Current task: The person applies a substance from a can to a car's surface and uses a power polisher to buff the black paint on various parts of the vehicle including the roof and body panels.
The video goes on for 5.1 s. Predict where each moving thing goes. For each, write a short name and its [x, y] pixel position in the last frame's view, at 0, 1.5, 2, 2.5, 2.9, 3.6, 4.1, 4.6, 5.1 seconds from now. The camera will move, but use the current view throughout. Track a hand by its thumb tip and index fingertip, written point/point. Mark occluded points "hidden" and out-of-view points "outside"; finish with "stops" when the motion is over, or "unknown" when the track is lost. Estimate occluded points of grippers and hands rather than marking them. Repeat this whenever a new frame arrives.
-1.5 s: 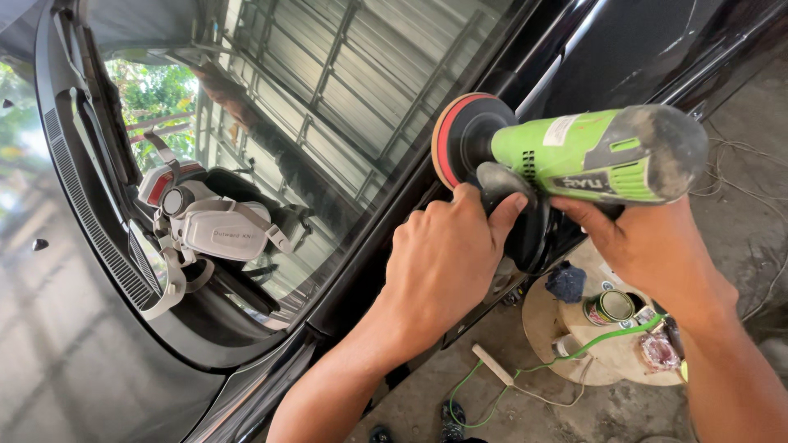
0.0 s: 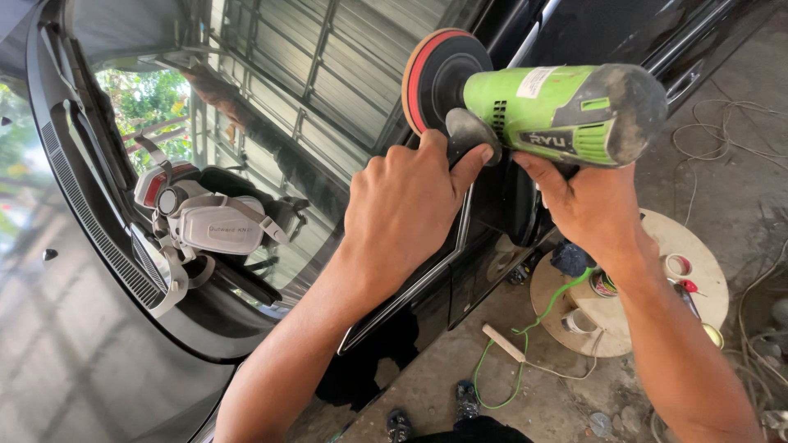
green power polisher: [527, 111] [433, 271] [417, 304] [394, 327] [376, 351] [381, 355] [372, 367] [361, 373] [343, 366]
left hand: [489, 152]/[428, 171] [400, 323]/[351, 335] [384, 358]/[341, 369] [364, 384]/[326, 390] [350, 409]/[318, 414] [352, 417]/[319, 426] [347, 426]/[317, 437] [336, 434]/[310, 437] [321, 427]/outside
right hand: [521, 155]/[529, 136] [436, 307]/[435, 287] [425, 345]/[420, 327] [424, 375]/[423, 353] [420, 388]/[420, 351] [415, 402]/[411, 380] [409, 405]/[409, 378] [402, 419]/[404, 374] [392, 407]/[401, 380]

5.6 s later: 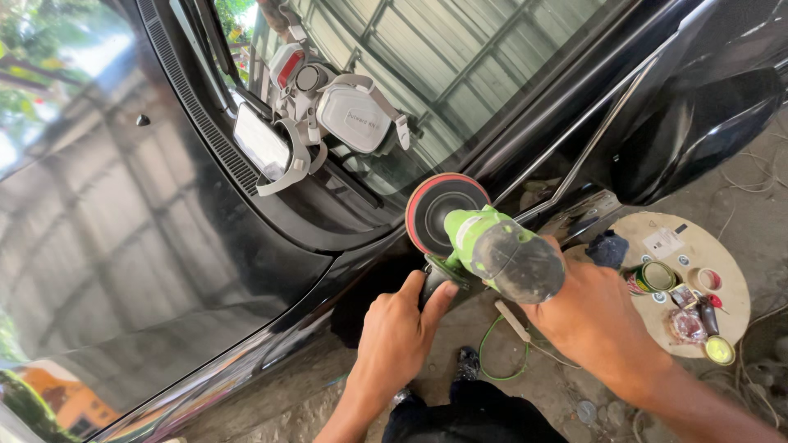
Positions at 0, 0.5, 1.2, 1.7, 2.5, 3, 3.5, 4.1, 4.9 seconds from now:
green power polisher: [478, 241] [517, 184] [579, 141] [595, 116] [574, 173] [680, 67] outside [656, 66] [535, 225]
left hand: [449, 290]/[419, 311] [485, 234]/[452, 261] [544, 192]/[503, 221] [554, 168]/[510, 196] [538, 219]/[498, 245] [636, 118]/[579, 152] [714, 6]/[620, 63] [610, 117]/[553, 142] [509, 268]/[467, 272]
right hand: [511, 284]/[530, 247] [536, 229]/[548, 215] [595, 191]/[604, 181] [604, 170]/[611, 157] [590, 218]/[588, 201] [673, 127]/[693, 121] [757, 23]/outside [651, 125]/[666, 108] [560, 277]/[578, 245]

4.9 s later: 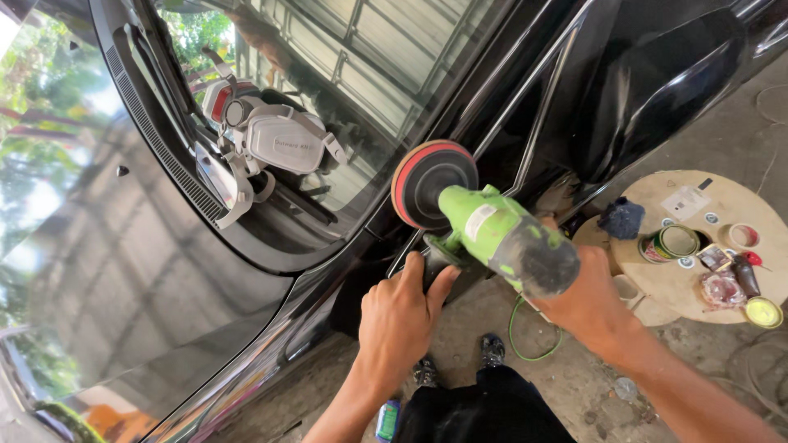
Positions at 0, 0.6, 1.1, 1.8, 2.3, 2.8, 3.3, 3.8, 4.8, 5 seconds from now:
green power polisher: [483, 225] [439, 273] [444, 275] [434, 279] [399, 280] [388, 268] [388, 259] [387, 263] [422, 298] [423, 300]
left hand: [456, 273]/[419, 280] [416, 316]/[383, 321] [416, 318]/[383, 323] [405, 324]/[375, 329] [379, 327]/[356, 342] [366, 313]/[348, 331] [364, 303]/[342, 324] [365, 310]/[341, 328] [398, 346]/[368, 351] [403, 346]/[372, 352]
right hand: [517, 273]/[532, 239] [470, 305]/[479, 282] [465, 315]/[469, 291] [460, 321]/[464, 298] [437, 322]/[445, 291] [431, 306]/[437, 275] [428, 297]/[441, 274] [427, 304]/[432, 267] [455, 337]/[457, 314] [459, 338]/[458, 313]

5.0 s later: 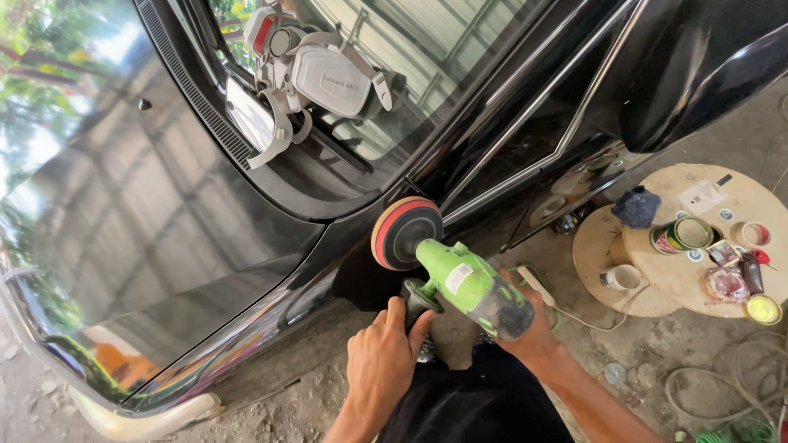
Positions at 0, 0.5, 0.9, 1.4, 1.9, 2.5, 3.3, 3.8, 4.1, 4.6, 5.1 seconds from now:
green power polisher: [453, 273] [445, 281] [458, 272] [476, 261] [485, 230] [514, 211] [497, 228] [523, 210] [501, 228] [517, 223] [614, 135]
left hand: [432, 315]/[399, 319] [430, 322]/[401, 325] [437, 314]/[406, 316] [457, 304]/[425, 310] [466, 275]/[434, 283] [489, 257]/[453, 265] [474, 276]/[442, 282] [499, 254]/[464, 263] [481, 270]/[451, 276] [496, 268]/[466, 275] [575, 190]/[524, 209]
right hand: [484, 315]/[486, 290] [482, 311]/[486, 284] [485, 306]/[489, 279] [514, 304]/[513, 262] [517, 273]/[526, 245] [545, 261]/[555, 215] [528, 272]/[538, 243] [547, 257]/[554, 220] [532, 268]/[539, 233] [555, 270]/[561, 233] [621, 185]/[626, 154]

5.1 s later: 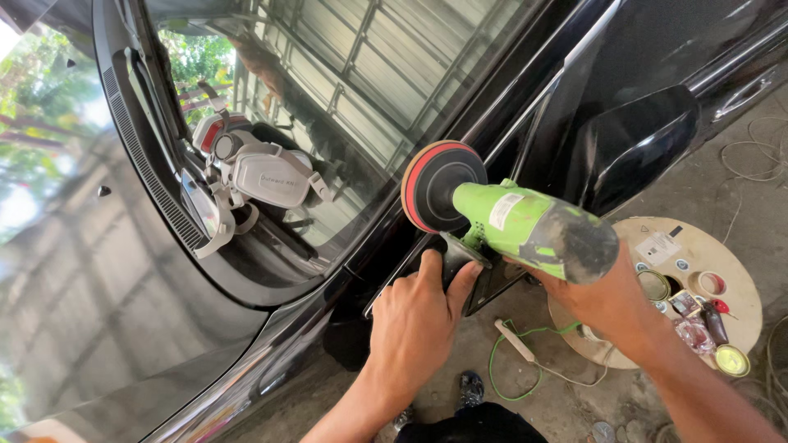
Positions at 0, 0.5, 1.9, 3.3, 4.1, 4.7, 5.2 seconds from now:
green power polisher: [505, 217] [590, 134] outside outside [587, 16] [556, 77] [504, 153]
left hand: [475, 268]/[435, 285] [544, 181]/[485, 200] [636, 21]/[556, 73] outside/[544, 29] [549, 42]/[492, 97] [517, 125]/[466, 168] [467, 208]/[430, 239]
right hand: [518, 260]/[519, 231] [576, 177]/[580, 154] [650, 42]/[653, 47] outside [595, 53]/[626, 9] [558, 126]/[585, 101] [512, 203]/[536, 184]

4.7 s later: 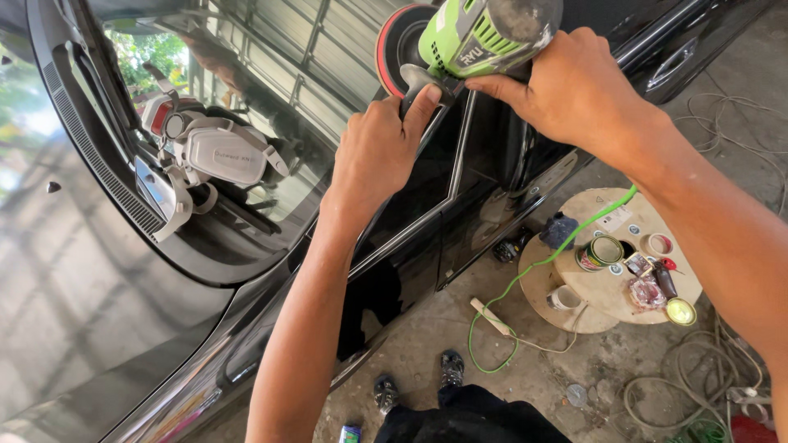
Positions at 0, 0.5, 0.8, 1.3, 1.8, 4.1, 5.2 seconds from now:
green power polisher: [470, 42] [430, 117] [393, 187] [363, 262] [366, 286] outside [406, 203]
left hand: [435, 90]/[403, 136] [400, 170]/[375, 205] [372, 238]/[349, 262] [347, 312]/[324, 328] [348, 329]/[321, 347] unknown
right hand: [480, 88]/[505, 64] [442, 163]/[465, 144] [412, 226]/[430, 209] [396, 297]/[416, 274] [401, 315]/[413, 288] outside [403, 241]/[411, 220]

